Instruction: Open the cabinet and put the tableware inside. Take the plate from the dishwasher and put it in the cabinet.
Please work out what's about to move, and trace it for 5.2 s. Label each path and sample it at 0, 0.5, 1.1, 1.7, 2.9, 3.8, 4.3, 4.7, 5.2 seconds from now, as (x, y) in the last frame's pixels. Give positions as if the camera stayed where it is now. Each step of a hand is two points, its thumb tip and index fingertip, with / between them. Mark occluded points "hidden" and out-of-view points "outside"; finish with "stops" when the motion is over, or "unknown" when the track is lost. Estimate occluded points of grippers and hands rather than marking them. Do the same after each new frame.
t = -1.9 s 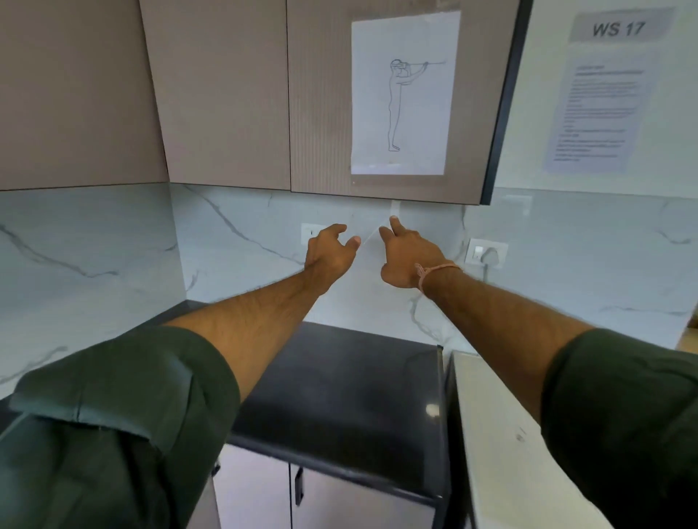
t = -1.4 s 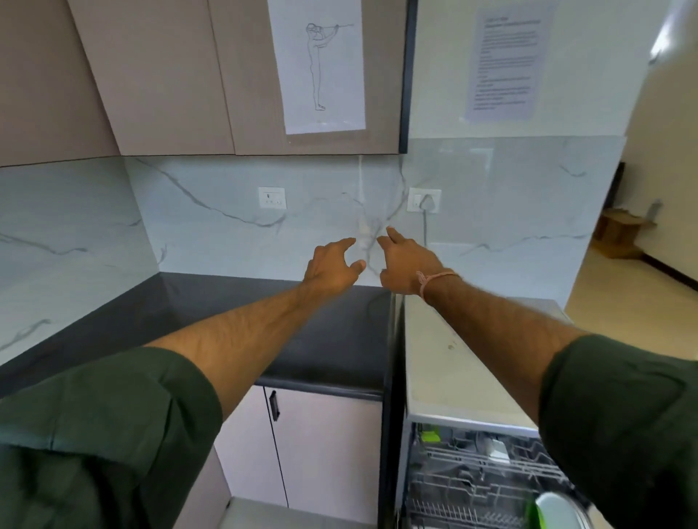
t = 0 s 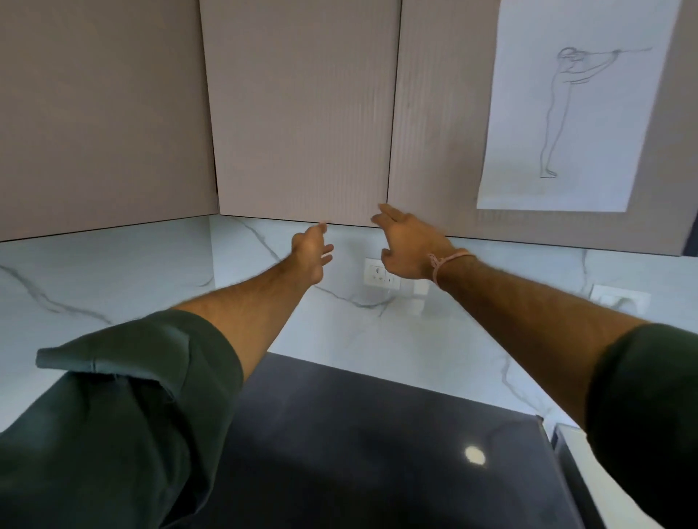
taupe ribbed cabinet door: (302, 109) (295, 108) (279, 55) (445, 6) (495, 67) stops
left hand: (327, 228)/(326, 234) (314, 213)/(321, 215) (331, 234)/(335, 223) (472, 251)/(456, 253) (636, 372)/(548, 287) outside outside outside outside
right hand: (385, 253)/(376, 213) (369, 244)/(362, 208) (325, 222)/(332, 166) (503, 279)/(514, 152) outside outside outside outside outside

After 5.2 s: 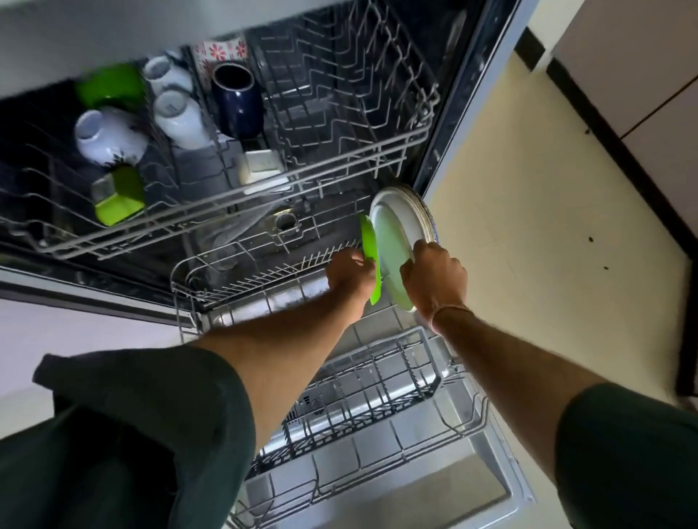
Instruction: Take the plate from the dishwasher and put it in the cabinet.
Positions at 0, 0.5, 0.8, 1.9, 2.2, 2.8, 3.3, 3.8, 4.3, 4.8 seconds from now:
bright green plate: (371, 256) (336, 309) outside hidden hidden hidden hidden hidden hidden hidden
pale mint-white plate: (394, 255) (357, 288) hidden hidden hidden hidden hidden hidden hidden hidden
left hand: (371, 260)/(372, 264) (311, 308)/(310, 296) unknown
right hand: (415, 262)/(418, 259) (405, 318)/(413, 312) unknown

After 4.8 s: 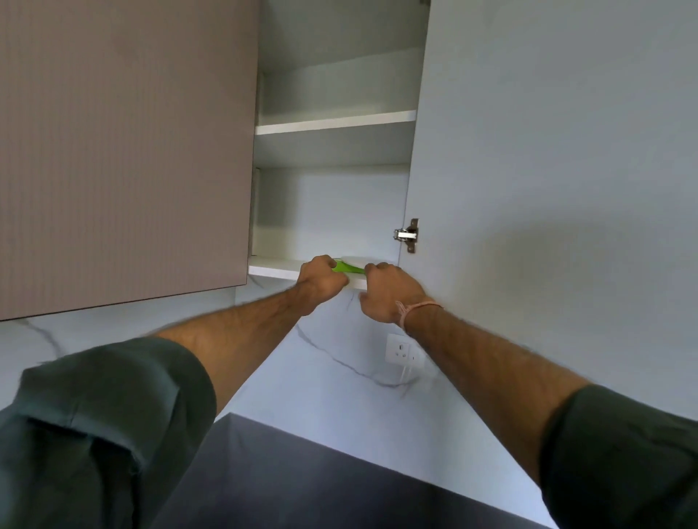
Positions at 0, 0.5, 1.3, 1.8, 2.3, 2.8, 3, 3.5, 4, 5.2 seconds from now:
left hand: (346, 278)/(334, 263) (423, 373)/(402, 336) outside unknown
right hand: (362, 291)/(369, 273) (457, 402)/(458, 365) unknown

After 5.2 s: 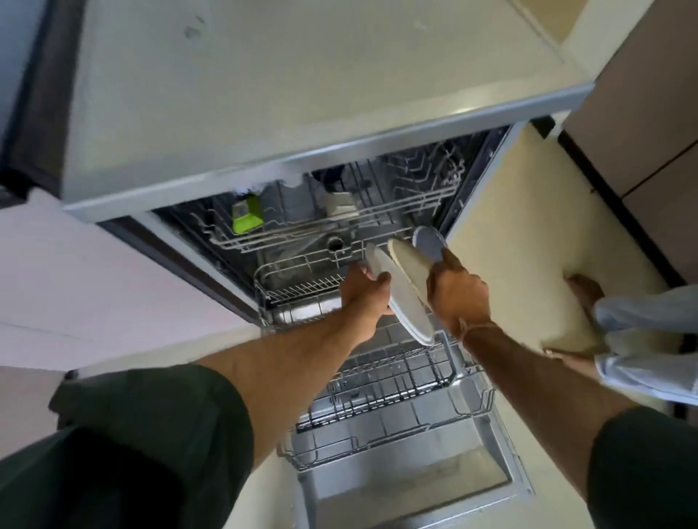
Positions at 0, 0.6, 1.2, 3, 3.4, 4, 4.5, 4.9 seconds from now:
white plate: (400, 297) (12, 318) hidden hidden hidden hidden hidden hidden
beige plate: (412, 267) outside hidden hidden hidden hidden hidden hidden
left hand: (386, 275)/(378, 272) outside unknown
right hand: (437, 274)/(442, 273) outside unknown

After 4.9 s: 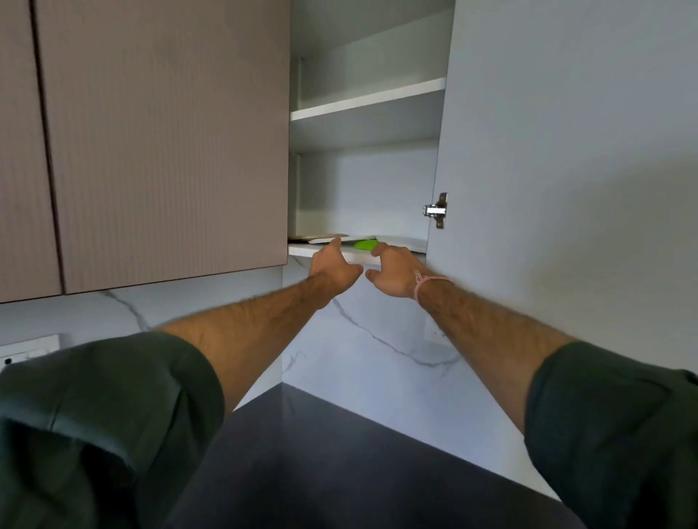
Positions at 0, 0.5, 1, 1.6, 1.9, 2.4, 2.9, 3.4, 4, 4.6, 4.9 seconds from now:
dark speckled plate: hidden hidden hidden hidden hidden hidden hidden hidden hidden (574, 510) (393, 251)
left hand: (360, 263)/(337, 237) (398, 397)/(379, 347) outside unknown
right hand: (368, 269)/(374, 250) (419, 379)/(427, 342) outside unknown

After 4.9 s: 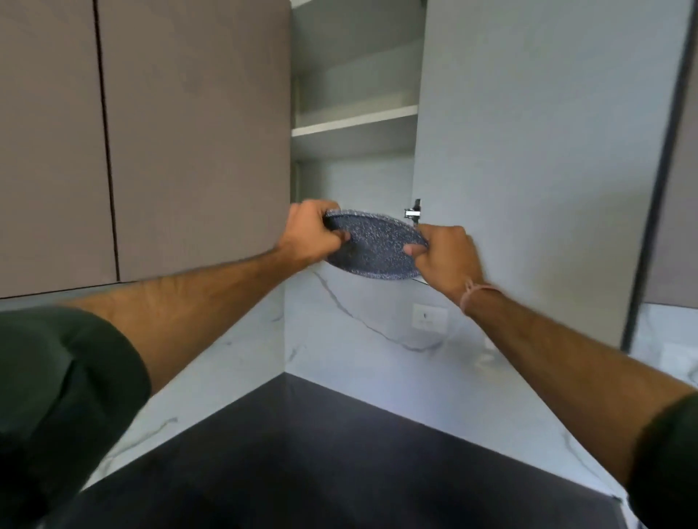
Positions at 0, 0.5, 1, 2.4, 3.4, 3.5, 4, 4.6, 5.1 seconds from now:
taupe ribbed cabinet door: (542, 153) (542, 153) (542, 153) (542, 153) (513, 131) (509, 130) (393, 124) (355, 151) (402, 171)
dark speckled plate: (373, 245) (348, 205) (331, 218) (318, 232) (301, 240) (301, 240) (301, 240) hidden hidden
left hand: (343, 238)/(341, 232) (333, 200)/(337, 202) (318, 223)/(320, 220) (318, 225)/(314, 233) (482, 294)/(505, 279) (501, 297)/(520, 282) (366, 284)/(384, 281) (249, 270)/(282, 260) (289, 261)/(314, 263)
right hand: (410, 245)/(413, 246) (366, 198)/(360, 195) (340, 229)/(345, 220) (337, 232)/(346, 231) (510, 279)/(506, 268) (559, 277)/(543, 261) (339, 279)/(341, 219) (260, 273)/(240, 231) (309, 269)/(300, 248)

